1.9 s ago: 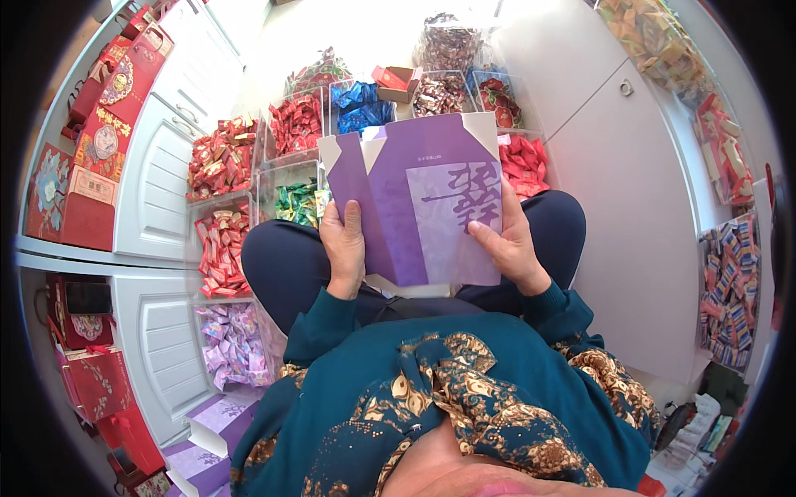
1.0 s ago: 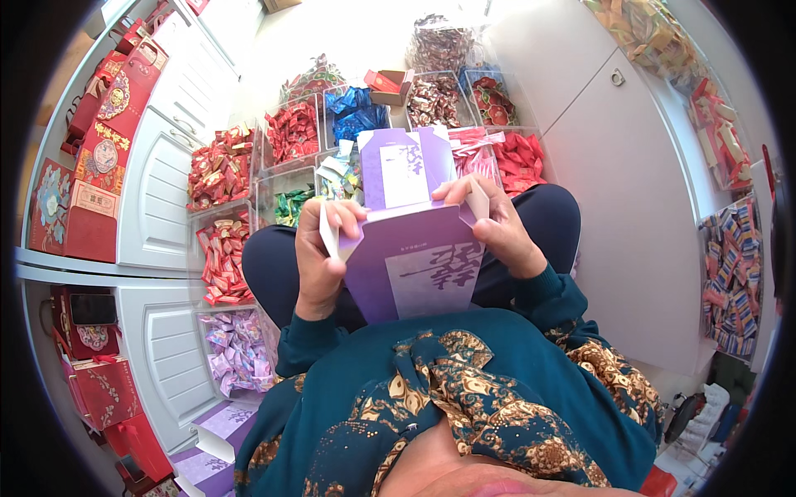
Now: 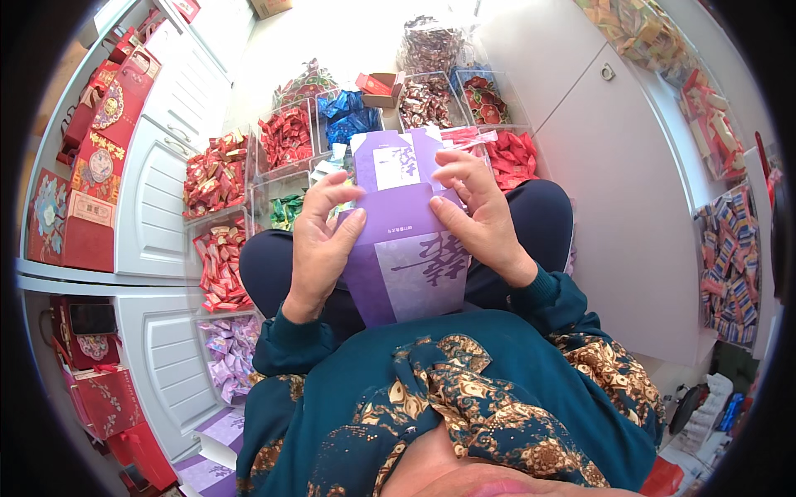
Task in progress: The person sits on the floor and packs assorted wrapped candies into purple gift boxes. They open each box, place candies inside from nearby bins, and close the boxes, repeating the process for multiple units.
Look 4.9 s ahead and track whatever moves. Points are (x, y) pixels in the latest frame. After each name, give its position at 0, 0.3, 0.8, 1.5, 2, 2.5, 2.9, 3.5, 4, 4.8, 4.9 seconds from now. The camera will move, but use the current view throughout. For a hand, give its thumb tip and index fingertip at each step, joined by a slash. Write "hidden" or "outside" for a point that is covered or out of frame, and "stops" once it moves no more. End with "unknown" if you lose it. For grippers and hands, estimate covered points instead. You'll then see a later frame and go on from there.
purple gift box: (403, 252) (404, 259) (406, 265) (407, 270) (408, 268) (405, 252) (411, 228) (355, 136) (382, 144) (418, 171) (419, 170)
lilac butterfly-shaped candy: hidden hidden hidden hidden hidden hidden hidden hidden (550, 242) (487, 137) hidden
left hand: (362, 210)/(368, 206) (376, 233)/(377, 226) (378, 260)/(379, 238) (384, 302)/(374, 270) (387, 312)/(380, 267) (398, 296)/(318, 201) (384, 258)/(326, 167) (304, 150)/(323, 142) (338, 152)/(360, 148) (369, 162)/(385, 161) (367, 164)/(386, 163)
right hand: (440, 195)/(432, 197) (425, 228)/(426, 216) (429, 256)/(428, 227) (441, 301)/(457, 260) (444, 311)/(451, 215) (431, 298)/(475, 183) (427, 259)/(448, 171) (566, 213)/(572, 209) (546, 250)/(557, 246) (518, 135)/(515, 134) (504, 130)/(503, 128)

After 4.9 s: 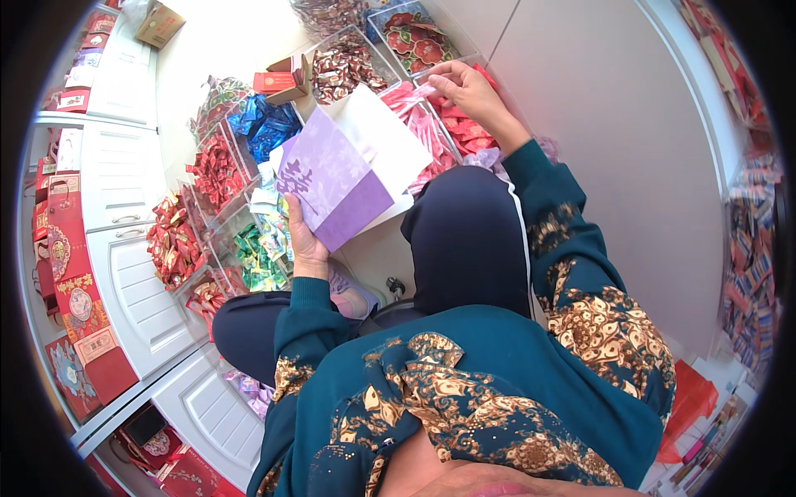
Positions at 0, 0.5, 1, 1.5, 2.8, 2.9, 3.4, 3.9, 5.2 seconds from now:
purple gift box: (348, 170) (340, 173) (351, 167) (349, 165) (289, 174) (168, 247) (217, 211) (247, 201) (224, 221)
pink-red candy packet: hidden hidden (464, 79) (426, 77) hidden hidden hidden hidden hidden
red and green flower-shaped packet: hidden hidden hidden hidden (283, 185) (277, 187) (262, 193) (251, 197) (234, 234)
small red carton: (274, 82) (274, 82) (274, 82) (274, 82) (274, 82) (274, 82) (274, 82) (272, 81) (220, 239)
left hand: (287, 195)/(310, 175) (284, 196)/(303, 181) (288, 190)/(310, 175) (291, 186)/(310, 174) (233, 198)/(262, 172) (169, 220)/(192, 183) (180, 248)/(193, 233) (211, 237)/(227, 218) (204, 263)/(214, 242)
right hand: (435, 83)/(436, 78) (447, 65)/(448, 65) (465, 77)/(470, 70) (455, 69)/(451, 69) (358, 58)/(357, 58) (370, 64)/(373, 62) (371, 63)/(378, 61) (275, 85)/(269, 61) (285, 137)/(280, 134)

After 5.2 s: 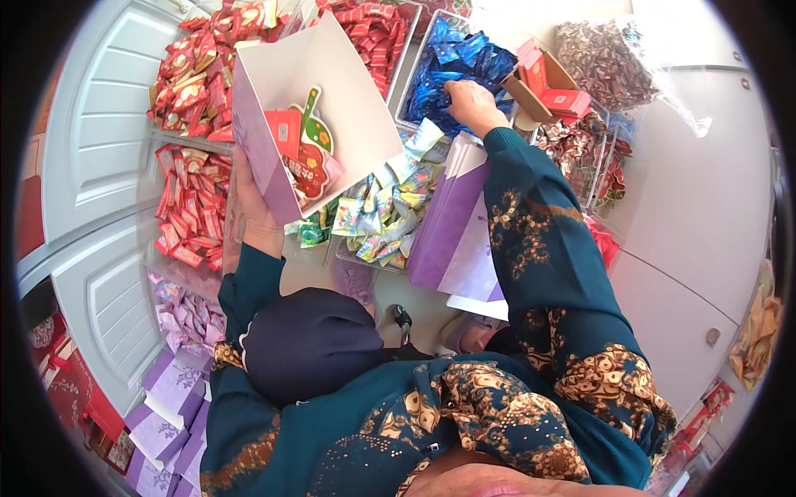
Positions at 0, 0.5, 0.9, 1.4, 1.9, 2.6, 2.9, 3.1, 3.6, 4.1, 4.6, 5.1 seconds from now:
purple gift box: (311, 118) (270, 114) (279, 135) (366, 150) (544, 238) (573, 264) (585, 264) (591, 298) (622, 358) (613, 364) (512, 276) (441, 281)
red and green flower-shaped packet: (308, 147) (276, 132) (290, 126) (353, 177) hidden hidden hidden hidden hidden hidden (470, 275) (427, 296)
small red carton: (282, 130) (252, 122) (279, 121) (327, 122) hidden hidden hidden hidden hidden hidden (516, 243) (445, 256)
blue wrapped candy: (445, 97) (420, 137) (432, 85) (323, 202) hidden hidden hidden hidden hidden hidden hidden hidden
small red wrapped candies: hidden hidden hidden hidden hidden hidden hidden (356, 71) (285, 121) (246, 176) (203, 262) hidden
green wrapped candy: hidden hidden hidden hidden hidden hidden hidden hidden hidden (339, 174) (224, 240) hidden
left hand: (238, 147)/(270, 127) (202, 161)/(227, 132) (209, 177)/(235, 148) (283, 152)/(330, 132) (354, 86)/(358, 69) (348, 94)/(344, 75) (367, 76)/(369, 72) (379, 84)/(373, 75) (293, 108)/(289, 95) (336, 192)/(337, 179) (195, 243)/(192, 227) (243, 477)/(236, 426)
right hand: (453, 102)/(450, 91) (432, 143)/(431, 127) (434, 104)/(442, 82) (422, 107)/(409, 83) (477, 169)/(431, 149) (537, 190)/(497, 161) (543, 194)/(498, 167) (552, 200)/(500, 174) (587, 254)/(554, 234) (570, 271)/(542, 253) (542, 306)/(508, 270) (484, 305)/(447, 271)

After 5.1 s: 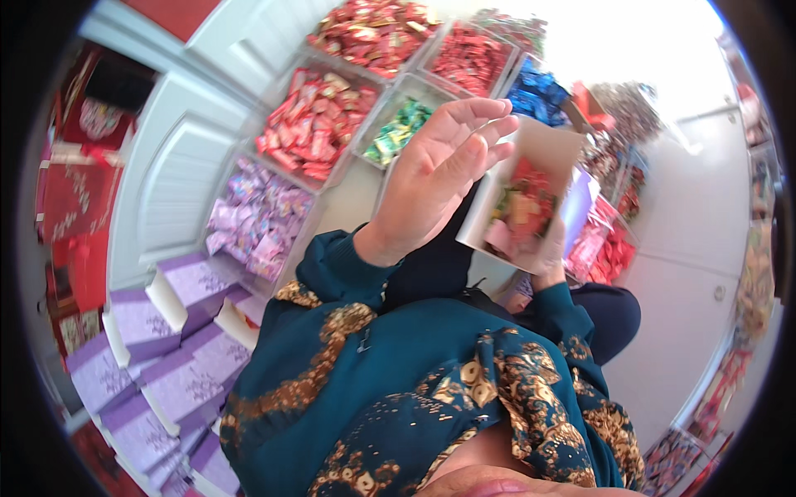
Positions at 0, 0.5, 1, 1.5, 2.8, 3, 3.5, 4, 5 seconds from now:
purple gift box: (525, 196) (593, 224) (594, 214) (589, 210) (565, 247) (566, 253) (664, 342) (508, 461) (397, 493)
red and green flower-shaped packet: (512, 209) (576, 238) (579, 230) (573, 226) (542, 253) (549, 255) hidden hidden hidden
small red carton: (530, 178) hidden hidden hidden (587, 222) (576, 231) hidden hidden hidden
red wrapped candy bar: hidden (313, 139) (252, 144) (295, 197) hidden hidden hidden hidden hidden
pale pink-purple candy packet: hidden hidden hidden (281, 205) (578, 252) (565, 255) (668, 338) hidden hidden
left hand: (469, 139)/(486, 104) (314, 155)/(315, 150) (260, 150)/(259, 147) (309, 203)/(296, 202) (592, 224)/(634, 230) (606, 229)/(623, 242) (652, 303)/(659, 311) (625, 297)/(638, 301) (548, 86)/(546, 80)
right hand: (556, 210)/(527, 195) (569, 219)/(549, 197) (563, 204)/(546, 186) (558, 202)/(536, 180) (596, 272)/(569, 240) (604, 266)/(588, 247) (647, 350)/(658, 358) (510, 462)/(521, 465) outside

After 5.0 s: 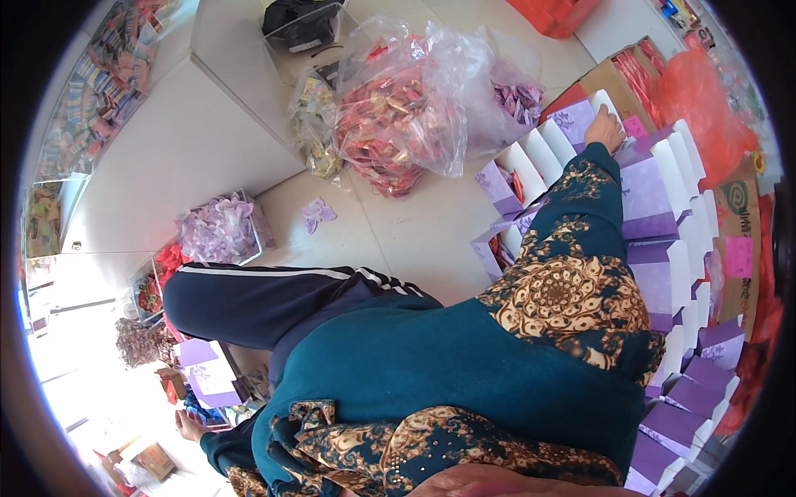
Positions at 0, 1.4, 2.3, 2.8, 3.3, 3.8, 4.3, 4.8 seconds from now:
purple gift box: (209, 370) (209, 342) (188, 384) (201, 399) (202, 408) (233, 423) stops
left hand: (175, 408)/(175, 409) (217, 364)/(220, 374) (197, 424)/(199, 432) (192, 441)/(187, 436) (199, 446)/(204, 466) (225, 464)/(212, 467) (209, 462)/(209, 457) (205, 465)/(206, 453)
right hand: (599, 118)/(603, 107) (203, 328)/(190, 303) (170, 345)/(149, 351) (199, 394)/(157, 369) (197, 407)/(178, 399) (163, 427)/(161, 408) (159, 405)/(168, 402) (167, 413)/(174, 409)

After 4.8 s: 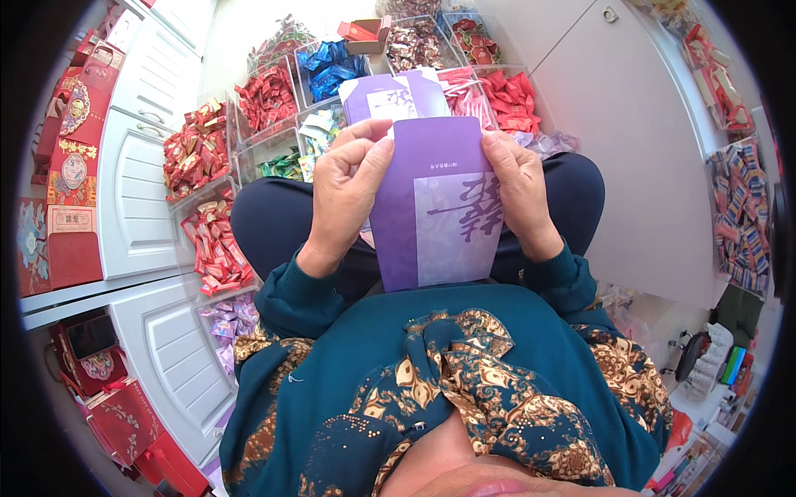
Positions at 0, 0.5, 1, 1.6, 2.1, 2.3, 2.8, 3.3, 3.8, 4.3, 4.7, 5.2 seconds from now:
purple gift box: (435, 209) (437, 219) (438, 219) (439, 198) (445, 194) (445, 193) (468, 188) (428, 171) (373, 85) (383, 93) (347, 90) (354, 90)
lilac butterfly-shaped candy: hidden hidden hidden hidden hidden hidden hidden hidden (552, 207) (568, 214) (525, 284) (518, 273)
left hand: (387, 149)/(397, 152) (399, 172)/(404, 173) (407, 211)/(408, 193) (415, 229)/(372, 130) (409, 208)/(347, 122) (398, 200)/(355, 131) (430, 220)/(389, 111) (398, 173)/(388, 87) (317, 93)/(344, 93) (331, 97)/(353, 99) (305, 96)/(323, 100) (319, 92)/(329, 97)
right hand: (487, 144)/(467, 140) (481, 170)/(480, 167) (490, 211)/(492, 199) (465, 235)/(497, 132) (475, 227)/(491, 136) (490, 211)/(495, 138) (496, 228)/(527, 137) (519, 182)/(533, 147) (544, 212)/(562, 208) (574, 212)/(579, 220) (531, 281)/(535, 284) (512, 275)/(528, 288)

